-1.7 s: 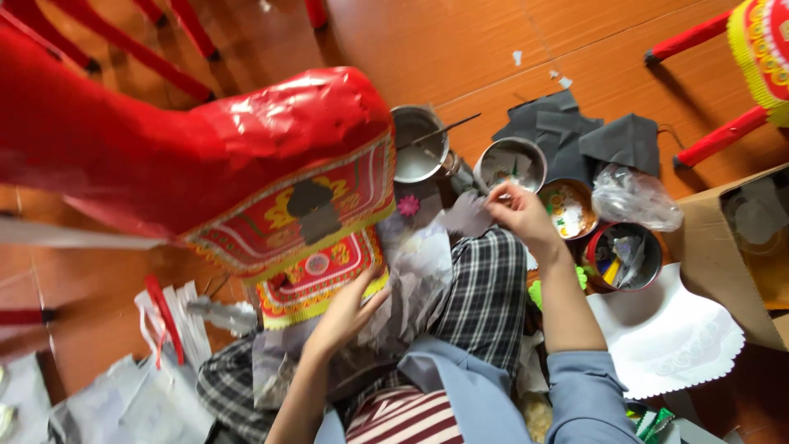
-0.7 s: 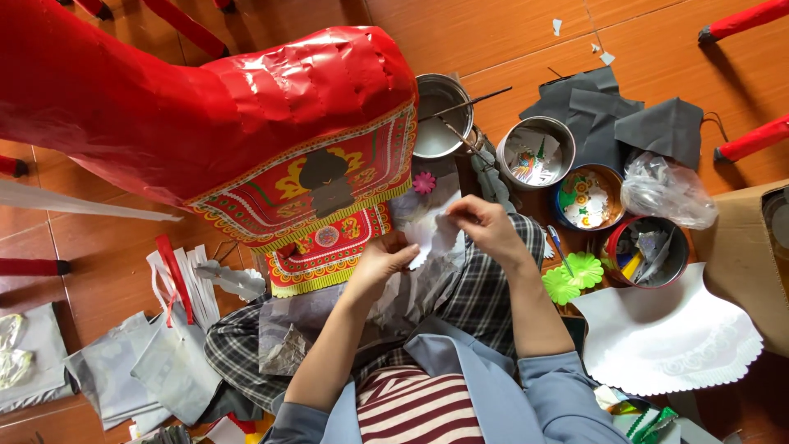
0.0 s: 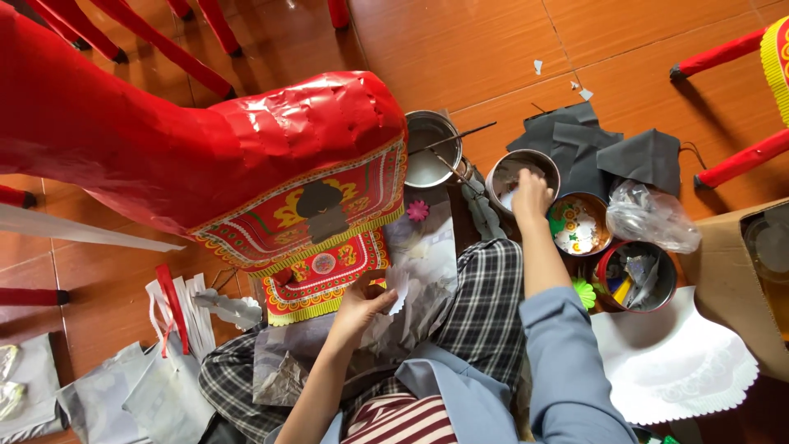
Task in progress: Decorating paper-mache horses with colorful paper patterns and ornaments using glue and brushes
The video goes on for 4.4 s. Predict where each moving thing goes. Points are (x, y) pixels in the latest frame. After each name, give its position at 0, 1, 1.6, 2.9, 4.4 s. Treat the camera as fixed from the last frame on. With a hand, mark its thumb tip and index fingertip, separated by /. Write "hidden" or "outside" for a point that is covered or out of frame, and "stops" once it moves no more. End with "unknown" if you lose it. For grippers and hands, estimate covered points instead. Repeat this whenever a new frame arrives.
scalloped paper ornament with colorful print and white back: (397, 290) hidden (381, 261) outside outside
left hand: (397, 292)/(388, 277) (354, 307)/(351, 281) (355, 292)/(340, 266) outside unknown
right hand: (522, 187)/(522, 173) (393, 185)/(393, 182) (405, 248)/(399, 244) outside (58, 100)/outside

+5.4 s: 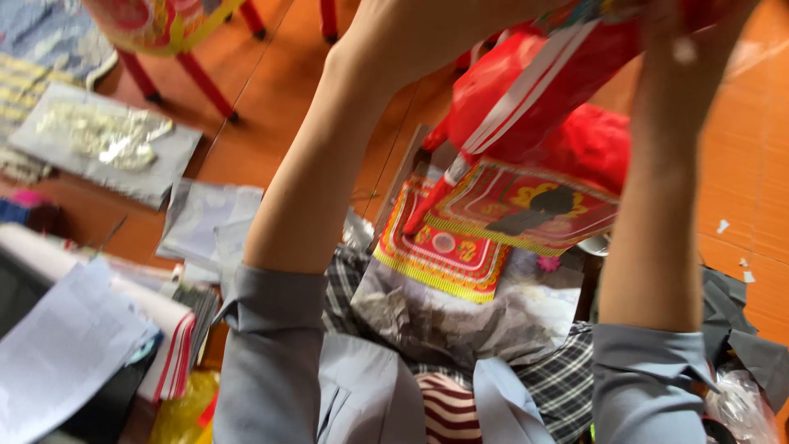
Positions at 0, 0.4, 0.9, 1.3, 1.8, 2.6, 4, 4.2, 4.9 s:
yellow paper strip with pale back: hidden hidden (260, 373) (255, 367) (400, 283) (442, 243) (484, 257) (492, 267) (496, 303)
right hand: (631, 18)/outside (635, 234)/(614, 236) (508, 264)/(518, 273) (484, 270)/(490, 276) (421, 274)/(423, 250) (440, 247)/(443, 237) (484, 260)/(491, 256) (479, 277)/(490, 262) (526, 280)/(529, 279)

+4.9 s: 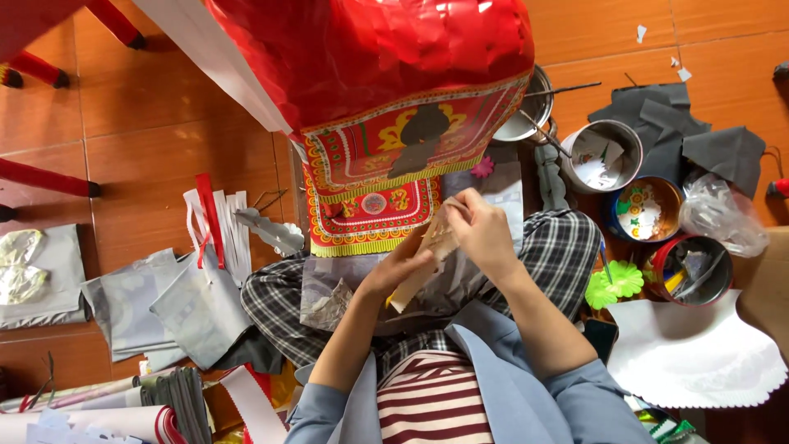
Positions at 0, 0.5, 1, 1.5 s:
yellow paper strip with pale back: (429, 250) (414, 233) (389, 224) (394, 224)
thin wooden glue brush: (545, 136) (545, 136) (505, 153) (521, 174)
left hand: (447, 255)/(439, 217) (405, 263)/(406, 258) (403, 240)/(397, 233) (405, 244)/(400, 235)
right hand: (449, 210)/(451, 208) (500, 169)/(497, 168) (508, 173)/(509, 158) (538, 202)/(533, 198)

